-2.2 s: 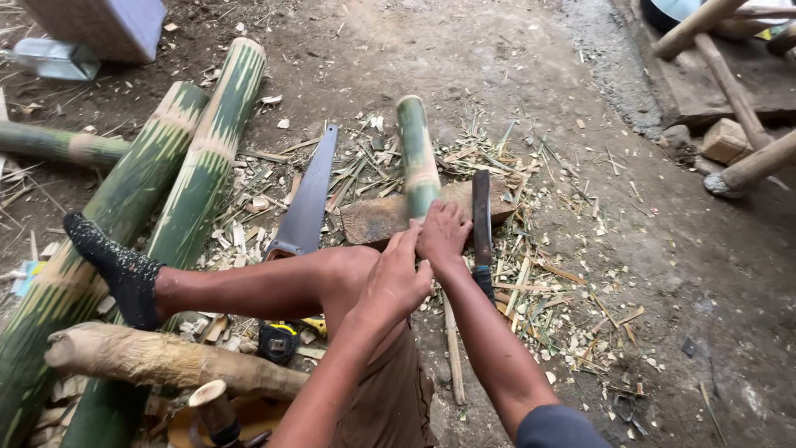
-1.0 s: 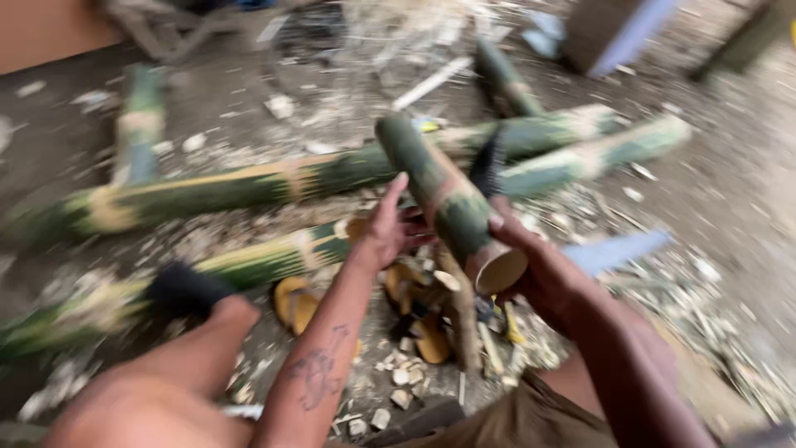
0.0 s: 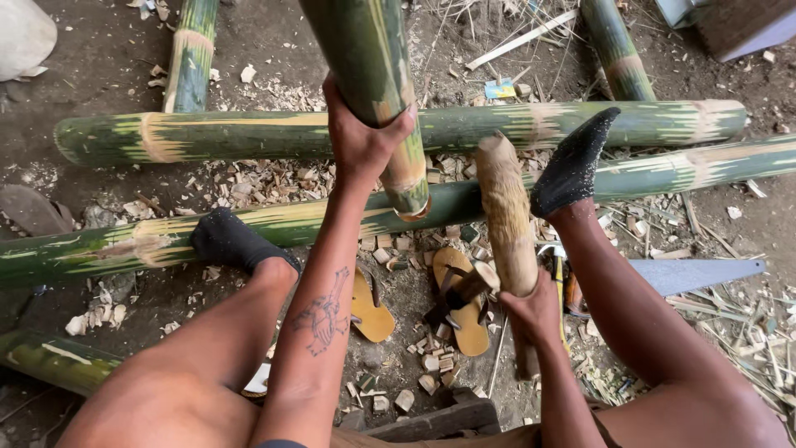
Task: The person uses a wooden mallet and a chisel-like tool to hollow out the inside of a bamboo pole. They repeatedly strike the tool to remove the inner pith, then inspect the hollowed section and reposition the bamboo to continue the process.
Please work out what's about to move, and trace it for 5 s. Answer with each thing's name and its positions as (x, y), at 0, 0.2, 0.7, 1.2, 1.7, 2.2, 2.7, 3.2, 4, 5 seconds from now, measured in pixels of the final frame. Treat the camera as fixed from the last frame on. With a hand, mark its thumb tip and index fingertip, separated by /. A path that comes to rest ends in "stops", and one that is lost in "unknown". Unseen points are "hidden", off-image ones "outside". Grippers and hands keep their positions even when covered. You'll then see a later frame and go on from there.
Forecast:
short green bamboo tube: (379, 87) (393, 88) (380, 97) (384, 106) (389, 114) (397, 107) (399, 111) (429, 265) (436, 324) (417, 122)
wooden club mallet: (510, 243) (517, 253) (506, 217) (575, 118) (591, 113) (625, 97) (686, 109) (542, 173) (470, 236) outside
left hand: (416, 117)/(363, 66) (431, 118)/(376, 72) (414, 150)/(354, 101) (408, 160)/(363, 105) (425, 137)/(372, 82) (432, 136)/(381, 83) (436, 144)/(385, 85) (447, 277)/(403, 218) (445, 335)/(413, 300) (456, 145)/(399, 87)
right hand: (501, 299)/(529, 272) (505, 292)/(533, 264) (487, 306)/(520, 248) (525, 221)/(636, 40) (540, 214)/outside (554, 159)/outside (559, 156)/(666, 2) (514, 284)/(574, 197) (458, 316)/(496, 257) (505, 226)/(556, 67)

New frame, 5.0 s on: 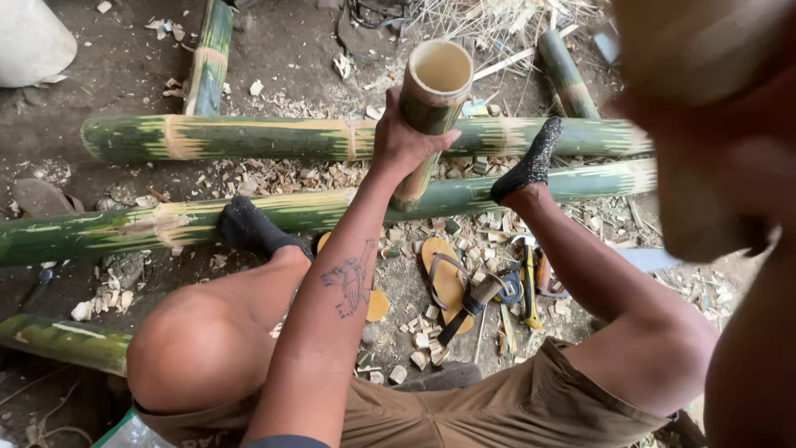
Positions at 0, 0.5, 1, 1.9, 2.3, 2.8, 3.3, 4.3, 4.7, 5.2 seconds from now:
short green bamboo tube: (427, 119) (425, 130) (427, 127) (414, 142) (417, 140) (434, 136) (434, 139) (481, 214) stops
wooden club mallet: (703, 81) (608, 95) (533, 113) (475, 130) (477, 118) (503, 136) (723, 226) (613, 350) stops
wooden-handled chisel: (471, 305) (471, 305) (471, 305) (471, 305) (471, 305) (471, 305) (471, 305) (465, 348) (579, 411) (573, 421)
left hand: (459, 139)/(412, 91) (454, 148)/(411, 103) (455, 149)/(413, 100) (446, 163)/(404, 106) (447, 167)/(408, 114) (463, 170)/(427, 117) (454, 129)/(423, 109) (479, 263)/(478, 255) (493, 261)/(494, 249) (455, 269)/(451, 265)
right hand: (503, 190)/(540, 66) (489, 195)/(517, 82) (513, 189)/(555, 34) (494, 223)/(523, 115) (479, 210)/(536, 65) (493, 250)/(543, 146) (677, 307)/outside (475, 333)/(500, 344) (599, 391)/(618, 395) (573, 351)/(583, 347)

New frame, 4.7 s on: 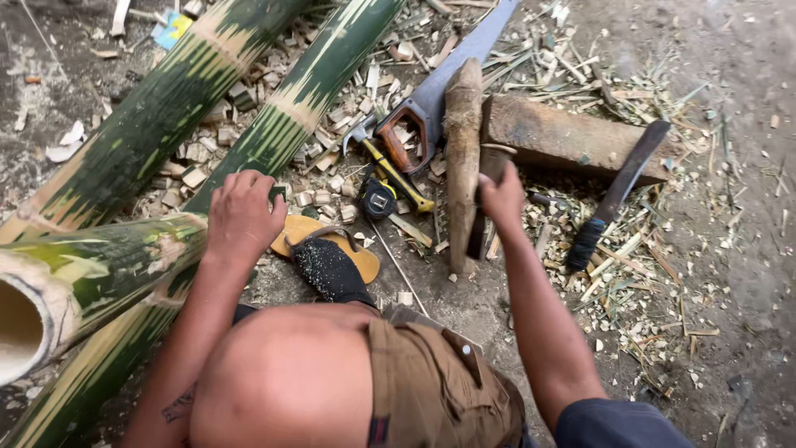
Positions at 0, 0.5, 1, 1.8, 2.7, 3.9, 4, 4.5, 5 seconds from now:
short green bamboo tube: (87, 280) (87, 280) (87, 280) outside hidden hidden hidden hidden hidden
left hand: (275, 198)/(266, 183) (267, 229)/(266, 225) (177, 247)/(186, 243) (83, 144)/(36, 159) (82, 161)/(77, 175) unknown
right hand: (479, 177)/(495, 163) (434, 170)/(438, 155) (208, 136)/(203, 114) (153, 170)/(91, 129) (18, 101)/(57, 91) unknown

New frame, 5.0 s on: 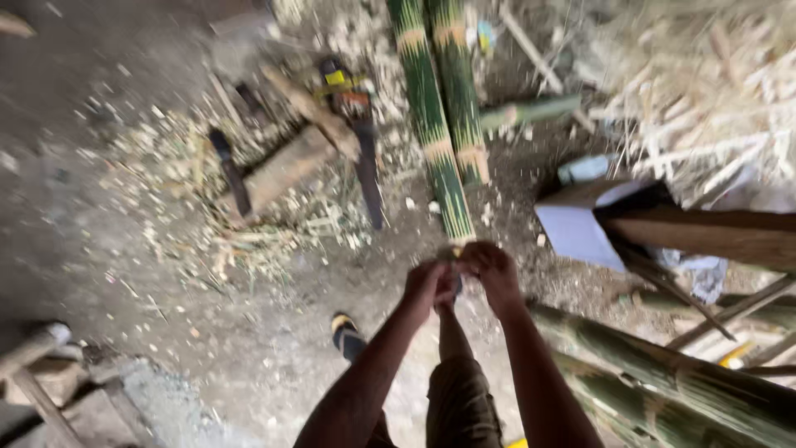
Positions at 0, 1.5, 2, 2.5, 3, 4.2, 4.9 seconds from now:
long green bamboo pole: (425, 106) (334, 135) outside (296, 78) (321, 188) (308, 171) (359, 146)
left hand: (447, 262)/(450, 264) (331, 273)/(350, 252) (417, 238)/(331, 175) (315, 263)/(271, 196) (347, 331)/(316, 285) (354, 341)/(381, 331) (438, 332)/(419, 317)
right hand: (472, 256)/(467, 250) (351, 248)/(351, 225) (439, 142)/(378, 148) (301, 230)/(333, 192) (343, 323)/(362, 278) (375, 356)/(399, 322) (355, 230)/(402, 186)

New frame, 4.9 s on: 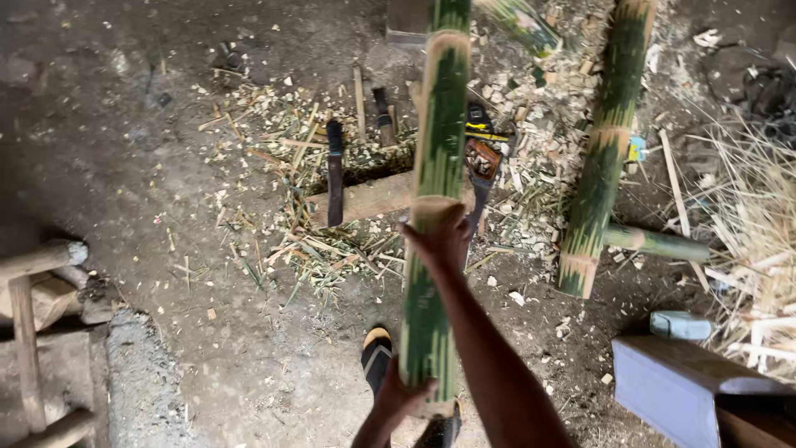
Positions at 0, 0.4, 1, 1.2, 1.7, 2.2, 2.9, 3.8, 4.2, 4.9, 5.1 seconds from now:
long green bamboo pole: (442, 149) (493, 139) (583, 152) (565, 187) (645, 195) (521, 170) (513, 119) outside outside outside outside
left hand: (434, 378)/(415, 356) (502, 418)/(432, 372) (674, 444)/(548, 357) outside/(523, 404) outside/(574, 391) (533, 387)/(475, 334) (464, 306)/(435, 286) (416, 98)/(377, 48) (357, 68)/(322, 5) (355, 43)/outside (337, 21)/outside
right hand: (399, 229)/(461, 207) (452, 163)/(463, 153) (568, 174)/(555, 147) (571, 239)/(581, 196) (631, 243)/(614, 206) (517, 180)/(507, 167) (495, 149)/(490, 146) (345, 119)/(369, 111) (460, 62)/(465, 69) outside outside

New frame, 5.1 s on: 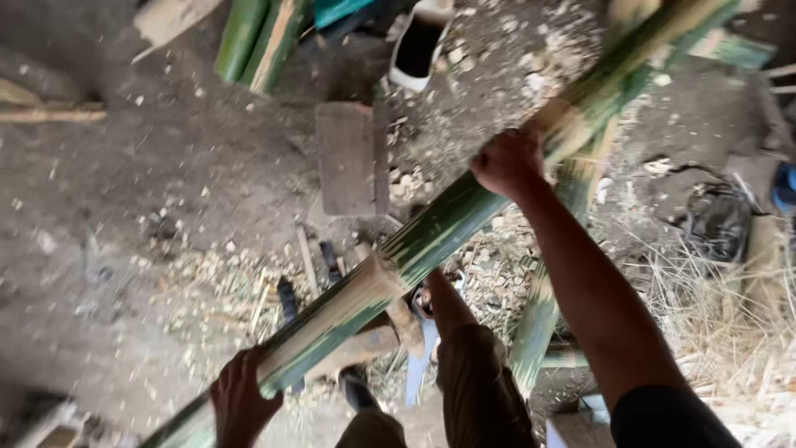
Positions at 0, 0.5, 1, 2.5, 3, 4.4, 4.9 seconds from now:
long green bamboo pole: (466, 205) (463, 223) (458, 221) (530, 353) (561, 329) (537, 261) (546, 259)
left hand: (286, 390)/(257, 351) (264, 350)/(275, 330) (216, 338)/(231, 316) (389, 141)/(426, 141) (489, 117)/(518, 130) (539, 160)/(538, 165) (542, 173)/(543, 175)
right hand: (478, 159)/(496, 174) (435, 187)/(459, 191) (440, 183)/(460, 188) (565, 340)/(554, 372) (586, 336)/(575, 350) (564, 317)/(549, 324) (490, 284)/(510, 305)

